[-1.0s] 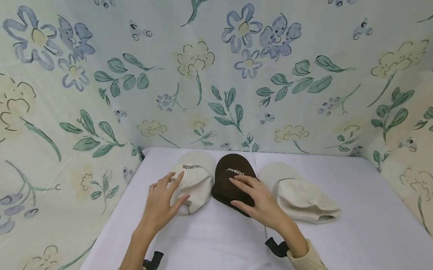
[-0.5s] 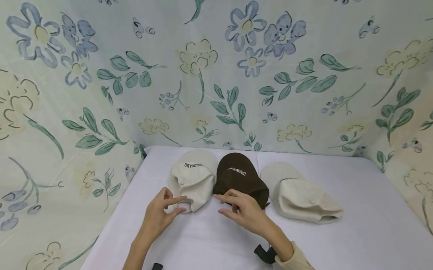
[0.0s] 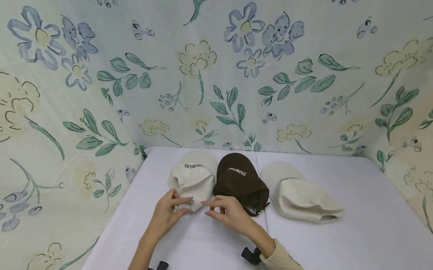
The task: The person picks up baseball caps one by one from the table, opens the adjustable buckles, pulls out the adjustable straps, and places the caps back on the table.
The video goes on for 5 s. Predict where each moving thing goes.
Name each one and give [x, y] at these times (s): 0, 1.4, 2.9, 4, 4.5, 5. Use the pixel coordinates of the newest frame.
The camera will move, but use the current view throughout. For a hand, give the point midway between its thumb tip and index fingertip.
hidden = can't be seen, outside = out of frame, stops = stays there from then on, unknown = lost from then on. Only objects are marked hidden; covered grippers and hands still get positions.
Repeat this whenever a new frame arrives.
white cap with COLORADO lettering: [194, 179] [193, 179] [196, 191] [204, 202] [211, 197] [215, 192]
left hand: [195, 207] [197, 203] [203, 190] [210, 186] [207, 189] [211, 192]
right hand: [207, 210] [202, 205] [208, 195] [220, 190] [231, 181] [238, 176]

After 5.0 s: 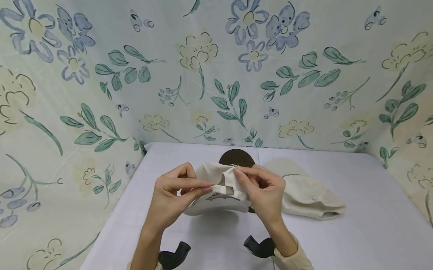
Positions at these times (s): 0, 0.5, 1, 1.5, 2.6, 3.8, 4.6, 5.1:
left hand: [213, 190] [216, 188] [220, 189] [219, 187] [214, 178] [207, 171] [202, 168] [204, 170]
right hand: [240, 173] [244, 169] [244, 169] [242, 170] [239, 169] [231, 181] [229, 182] [235, 178]

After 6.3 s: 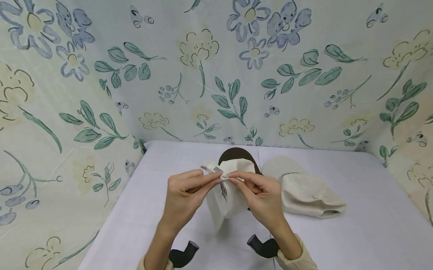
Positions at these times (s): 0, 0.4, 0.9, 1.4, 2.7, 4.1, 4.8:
white cap with COLORADO lettering: [228, 191] [228, 190] [227, 190] [227, 188] [223, 181] stops
left hand: [224, 181] [225, 181] [223, 178] [221, 175] [219, 172] [215, 169] [215, 169]
right hand: [232, 180] [233, 181] [232, 181] [226, 184] [227, 180] [223, 183] [222, 183]

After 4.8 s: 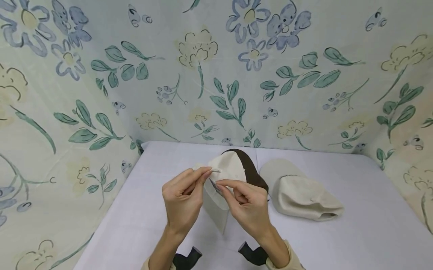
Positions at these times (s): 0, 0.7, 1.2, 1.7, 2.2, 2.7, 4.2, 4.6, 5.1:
left hand: [214, 171] [204, 168] [186, 161] [190, 161] [192, 161] [193, 162] [219, 172] stops
right hand: [220, 186] [220, 189] [220, 189] [225, 185] [228, 182] [233, 179] [241, 172] stops

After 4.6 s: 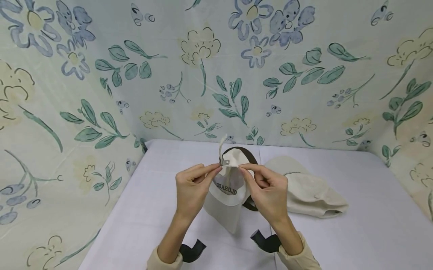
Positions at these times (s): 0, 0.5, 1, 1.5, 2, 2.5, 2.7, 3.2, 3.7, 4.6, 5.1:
left hand: [224, 170] [222, 168] [220, 167] [222, 170] [226, 174] [229, 176] [229, 177] [233, 181] [232, 186] [227, 195] [227, 206]
right hand: [243, 170] [243, 170] [238, 171] [237, 173] [239, 174] [243, 175] [245, 174] [250, 171] [253, 169] [256, 166] [256, 165]

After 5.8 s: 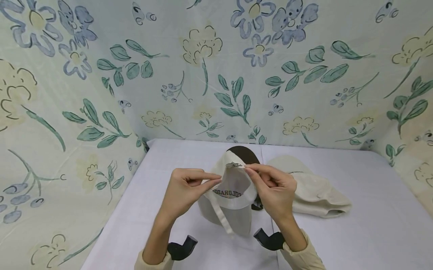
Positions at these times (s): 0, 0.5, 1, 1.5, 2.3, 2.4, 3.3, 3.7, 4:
white cap with COLORADO lettering: [229, 192] [218, 191] [217, 193] [218, 196] [222, 201] [221, 201] [223, 208] [214, 208] [210, 205]
left hand: [223, 183] [207, 164] [202, 163] [204, 164] [213, 170] [214, 171] [213, 176] [210, 177] [205, 175]
right hand: [251, 170] [247, 179] [246, 192] [250, 208] [248, 225] [248, 226] [239, 203] [221, 183] [221, 182]

